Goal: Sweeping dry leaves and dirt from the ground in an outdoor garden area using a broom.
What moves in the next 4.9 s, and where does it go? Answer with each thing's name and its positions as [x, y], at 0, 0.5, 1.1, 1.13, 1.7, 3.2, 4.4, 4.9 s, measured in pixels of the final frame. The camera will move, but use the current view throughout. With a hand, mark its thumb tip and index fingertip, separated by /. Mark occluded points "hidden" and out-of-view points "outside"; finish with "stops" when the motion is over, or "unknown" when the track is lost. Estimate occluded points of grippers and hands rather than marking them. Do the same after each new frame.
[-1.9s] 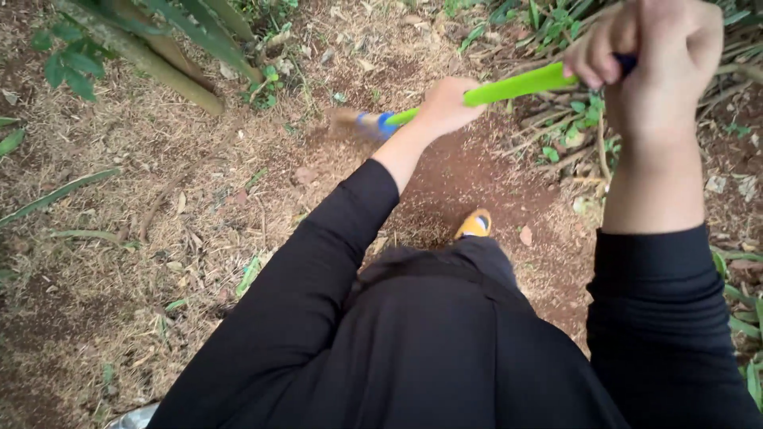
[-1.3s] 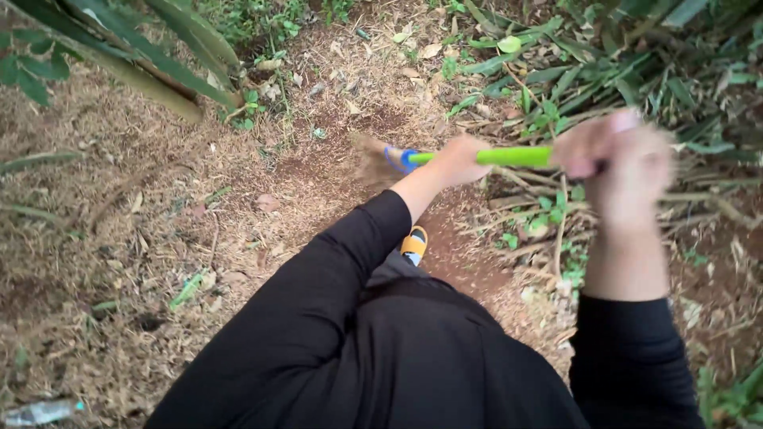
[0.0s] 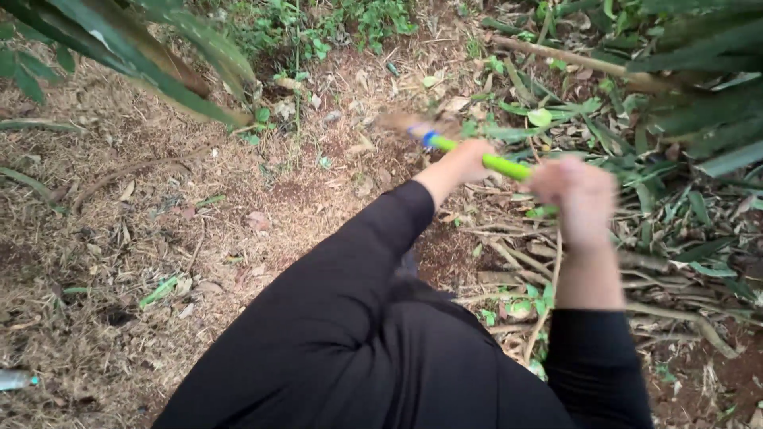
green-handled broom: [491, 161] [499, 25] outside outside [393, 27] [376, 278] [129, 376] [117, 377]
left hand: [492, 167]/[489, 169] [508, 50]/[502, 53] outside/[449, 1] outside/[439, 7] [414, 38]/[407, 49] [396, 258]/[393, 253] [184, 332]/[185, 334] [188, 318]/[185, 322]
right hand: [550, 174]/[550, 200] outside/[558, 24] outside outside outside [502, 294]/[494, 332] [82, 372]/[93, 401] outside

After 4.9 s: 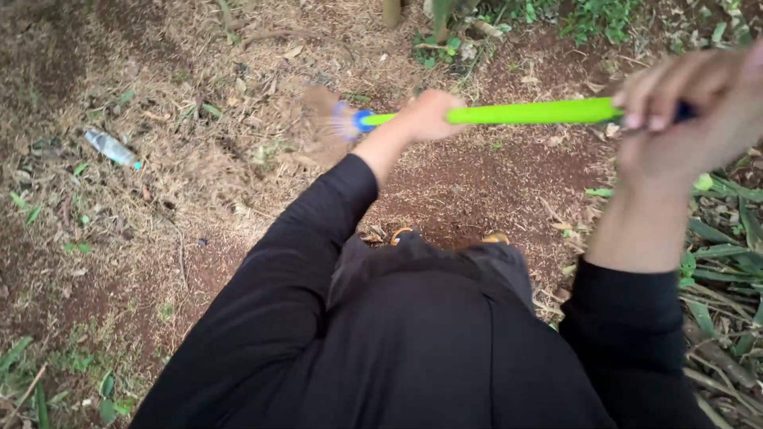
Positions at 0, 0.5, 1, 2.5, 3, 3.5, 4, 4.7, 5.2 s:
green-handled broom: [458, 116] [578, 73] [466, 27] outside [216, 21] [358, 118] [471, 307] [585, 333] [586, 355]
left hand: [464, 125]/[453, 129] [572, 99]/[574, 90] [460, 58]/[452, 60] [284, 29]/[278, 27] [244, 32]/[239, 40] [340, 112]/[335, 121] [428, 286]/[425, 296] [504, 362]/[509, 378] [502, 344]/[506, 356]
right hand: [744, 56]/[690, 117] [639, 28]/[623, 68] outside outside outside outside [479, 355]/[490, 336] outside outside

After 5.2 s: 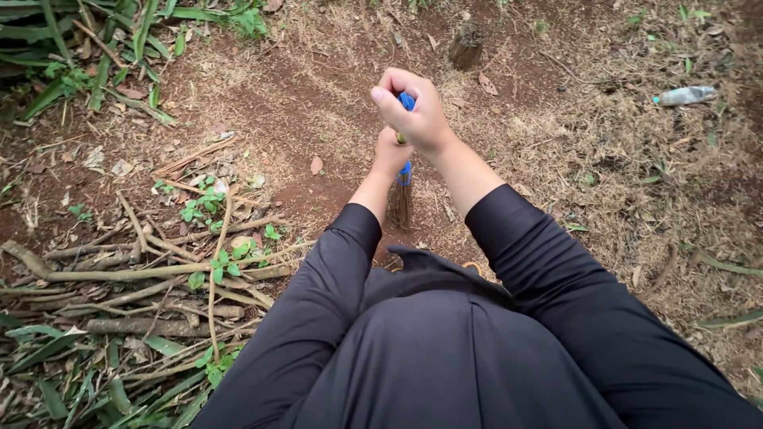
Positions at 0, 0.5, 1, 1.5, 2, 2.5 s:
green-handled broom: [403, 149] [453, 141] [554, 144] [752, 109] outside [663, 37]
left hand: [418, 133]/[412, 126] [455, 152]/[451, 145] [511, 168]/[509, 165] [698, 141]/[697, 134] outside [612, 70]/[616, 68]
right hand: [375, 95]/[386, 107] [477, 84]/[484, 111] [687, 54]/[679, 92] outside outside outside

